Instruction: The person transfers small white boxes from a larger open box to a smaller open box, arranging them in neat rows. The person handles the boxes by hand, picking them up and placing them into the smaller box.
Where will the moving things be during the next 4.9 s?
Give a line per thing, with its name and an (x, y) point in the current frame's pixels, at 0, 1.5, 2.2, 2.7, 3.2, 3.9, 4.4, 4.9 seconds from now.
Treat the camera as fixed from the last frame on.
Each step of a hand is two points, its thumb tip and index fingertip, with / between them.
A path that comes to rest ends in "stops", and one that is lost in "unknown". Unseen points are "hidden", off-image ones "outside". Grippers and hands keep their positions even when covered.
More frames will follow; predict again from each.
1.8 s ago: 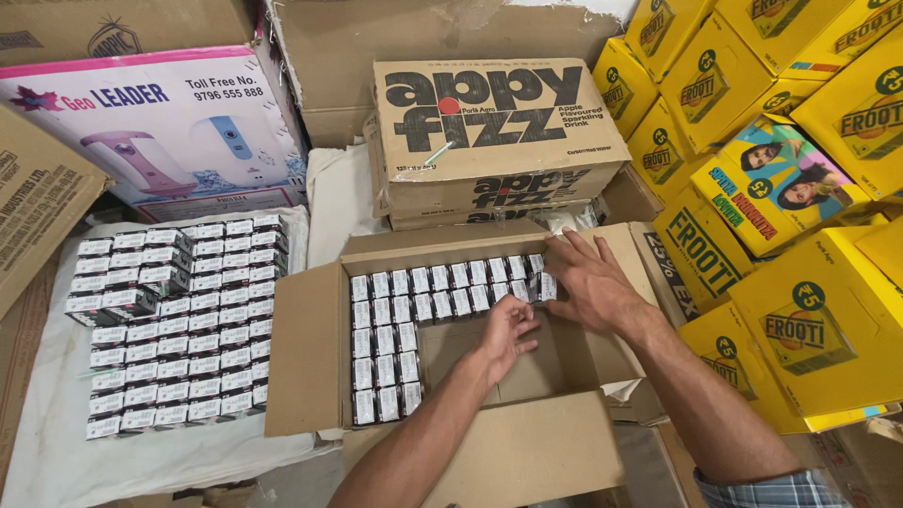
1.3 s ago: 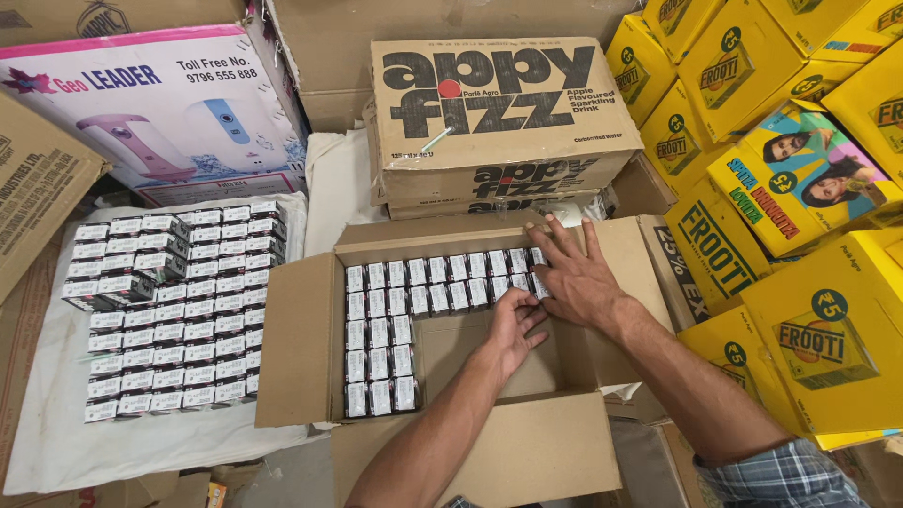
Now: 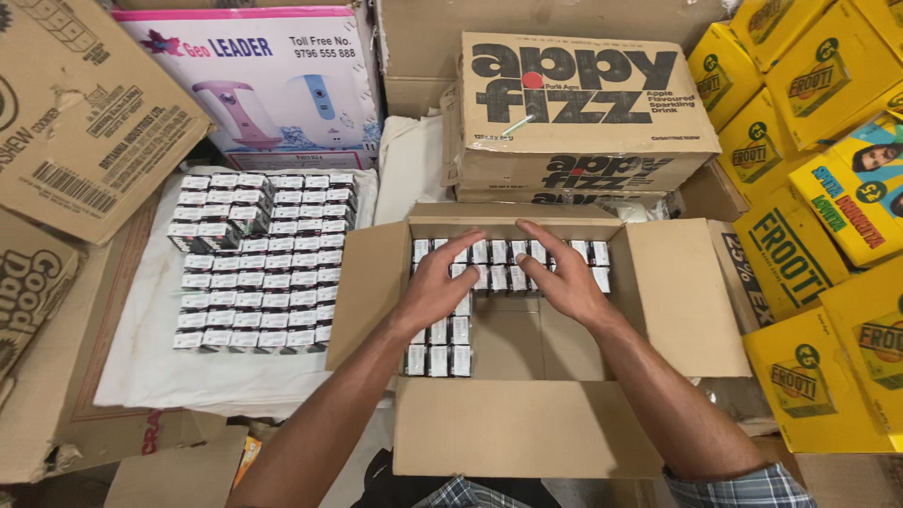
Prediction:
small black and white Appy drink carton: (246, 219) (246, 219) (237, 229) (277, 232) (330, 220) (447, 270) (475, 303) (476, 306)
left hand: (474, 270)/(485, 230) (191, 232)/(192, 213) (176, 211)/(183, 220) (212, 225)/(218, 217) (294, 230)/(261, 181) (425, 280)/(441, 220) (468, 318)/(487, 275) (475, 319)/(492, 267)
right hand: (521, 262)/(517, 224) (225, 230)/(227, 199) (217, 240)/(205, 211) (245, 245)/(245, 202) (302, 240)/(304, 189) (442, 298)/(455, 258) (490, 331)/(483, 302) (491, 349)/(484, 308)

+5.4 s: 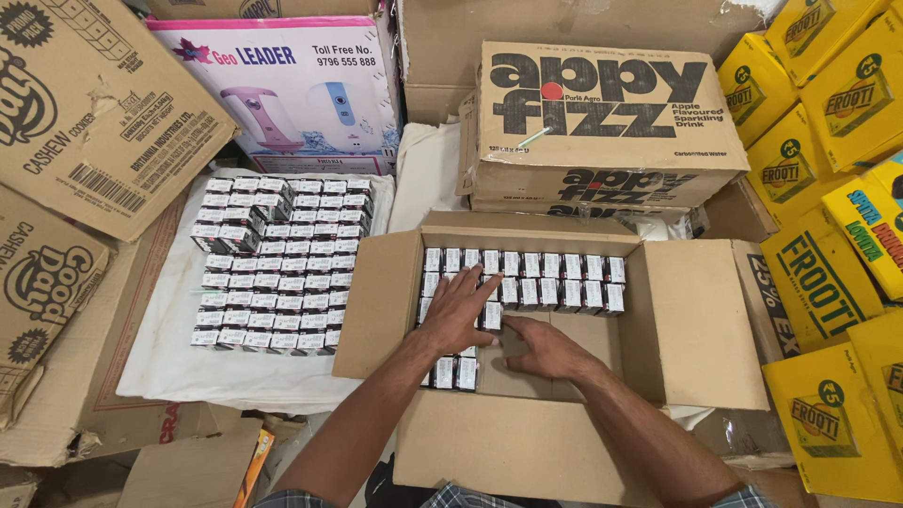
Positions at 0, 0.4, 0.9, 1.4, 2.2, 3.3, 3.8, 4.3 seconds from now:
small black and white Appy drink carton: (269, 206) (269, 206) (269, 206) (269, 206) (272, 214) (326, 232) (412, 242) (500, 288)
left hand: (495, 342)/(499, 276) (475, 310)/(471, 255) (335, 288)/(323, 241) (215, 263)/(245, 257) (207, 216)/(246, 217) (312, 237)/(293, 225) (384, 260)/(372, 210) (479, 303)/(485, 246)
right hand: (509, 363)/(503, 318) (508, 340)/(500, 308) (384, 292)/(390, 239) (281, 267)/(288, 224) (256, 221)/(245, 189) (298, 252)/(301, 208) (399, 263)/(404, 214) (500, 314)/(504, 273)

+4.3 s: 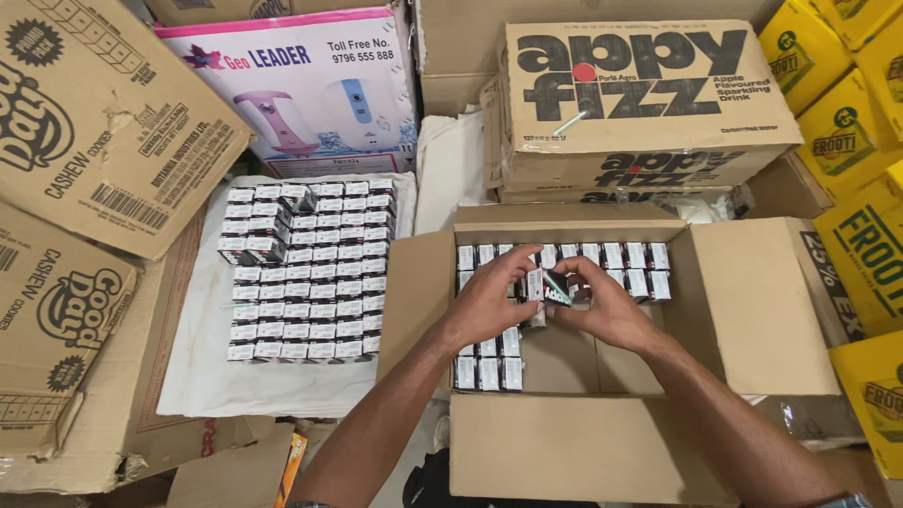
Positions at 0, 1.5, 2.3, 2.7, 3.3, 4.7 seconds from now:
small black and white Appy drink carton: (547, 286) (560, 318) stops
small black and white Appy drink carton: (262, 250) (262, 250) (262, 250) (262, 250) (262, 250) (289, 272)
left hand: (536, 307)/(539, 246) (567, 339)/(557, 280) (491, 312)/(472, 269) (361, 319)/(337, 280) (202, 295)/(232, 283) (272, 272)/(274, 269)
right hand: (555, 315)/(555, 271) (583, 334)/(572, 299) (556, 324)/(544, 276) (437, 310)/(431, 257) (260, 307)/(256, 264) (247, 289)/(260, 281)

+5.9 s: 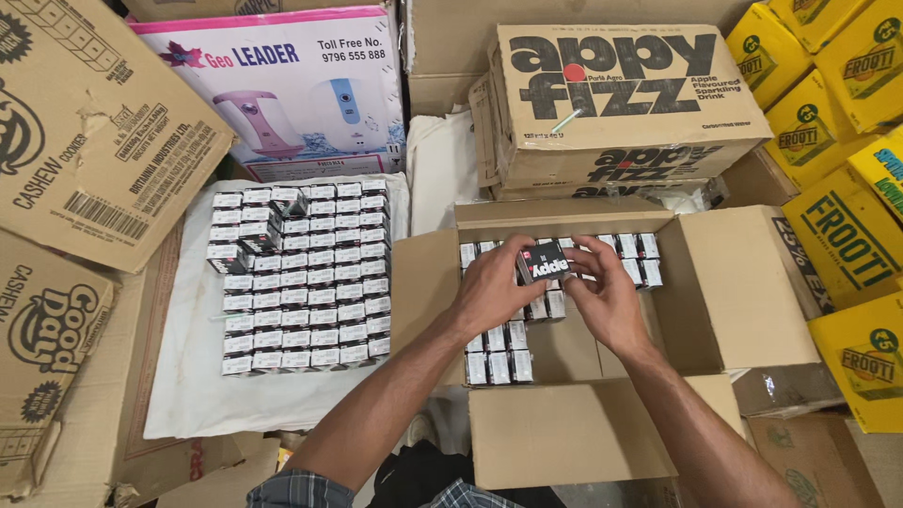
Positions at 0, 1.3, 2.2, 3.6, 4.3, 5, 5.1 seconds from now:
small black and white Appy drink carton: (542, 262) (583, 307) (575, 308) hidden hidden hidden hidden
small black and white Appy drink carton: (224, 258) (224, 258) (224, 258) (224, 258) (224, 258) (266, 265) (282, 259)
left hand: (544, 286)/(533, 242) (583, 321)/(606, 261) (575, 325)/(590, 270) (251, 294)/(232, 261) (168, 270)/(162, 250) (185, 267)/(198, 255) (203, 266)/(218, 249)
right hand: (570, 282)/(575, 237) (599, 324)/(590, 302) (591, 332)/(581, 307) (305, 312)/(293, 259) (192, 284)/(216, 239) (234, 281)/(253, 242) (253, 278)/(267, 237)

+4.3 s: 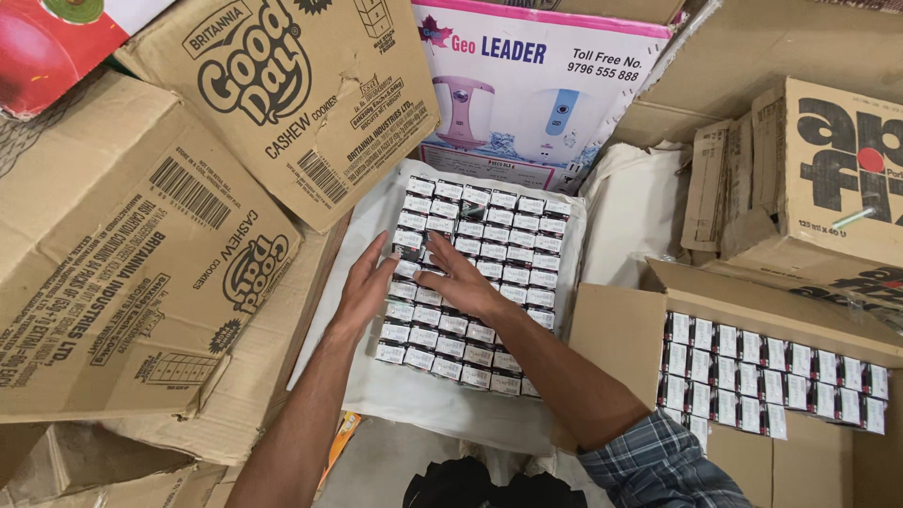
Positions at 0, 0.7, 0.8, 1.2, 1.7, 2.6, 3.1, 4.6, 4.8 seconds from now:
small black and white Appy drink carton: (406, 244) (457, 265) (476, 265) (573, 271) (775, 343) (833, 427) (818, 429) hidden hidden
left hand: (397, 256)/(385, 230) (447, 276)/(438, 255) (471, 284)/(466, 259) (575, 304)/(576, 272) (830, 381)/(824, 342) outside/(889, 439) outside/(855, 426) (578, 334)/(562, 290) (512, 331)/(498, 289)
right hand: (414, 278)/(432, 231) (449, 284)/(465, 244) (466, 286)/(481, 244) (577, 311)/(600, 251) (807, 401)/(824, 330) (877, 474)/(861, 417) (859, 471)/(842, 420) (690, 375)/(678, 312) (605, 354)/(595, 295)

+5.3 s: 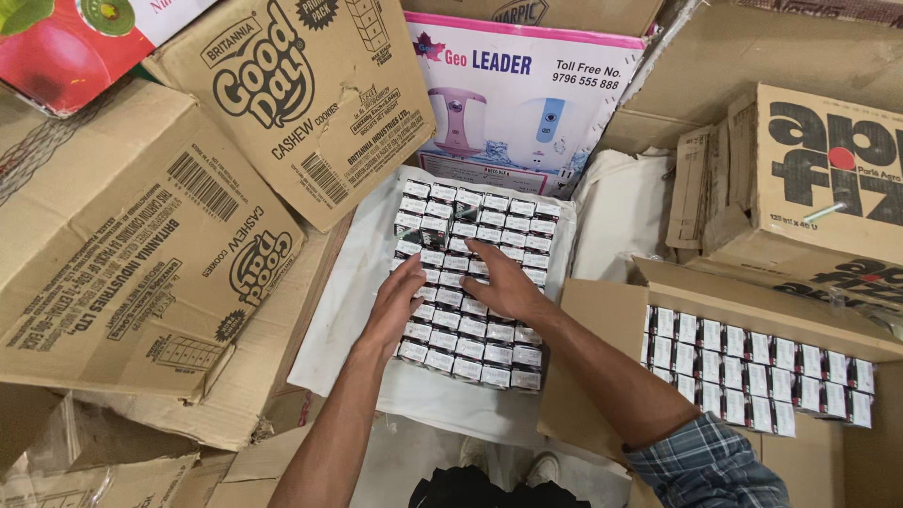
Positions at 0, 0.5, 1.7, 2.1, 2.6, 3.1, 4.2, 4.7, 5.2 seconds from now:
small black and white Appy drink carton: (433, 231) (436, 235) (451, 260) (497, 266) (647, 319) (808, 403) (809, 430) (797, 422) (796, 423)
left hand: (425, 277)/(417, 255) (422, 242)/(419, 238) (444, 251)/(437, 255) (514, 286)/(490, 239) (673, 355)/(687, 275) (856, 447)/outside (844, 458)/(902, 413) (818, 456)/(833, 393) (814, 454)/(832, 394)
right hand: (467, 281)/(469, 237) (436, 256)/(434, 210) (454, 278)/(451, 271) (535, 279)/(530, 254) (675, 354)/(682, 301) (846, 451)/(850, 392) (854, 451)/(837, 434) stops

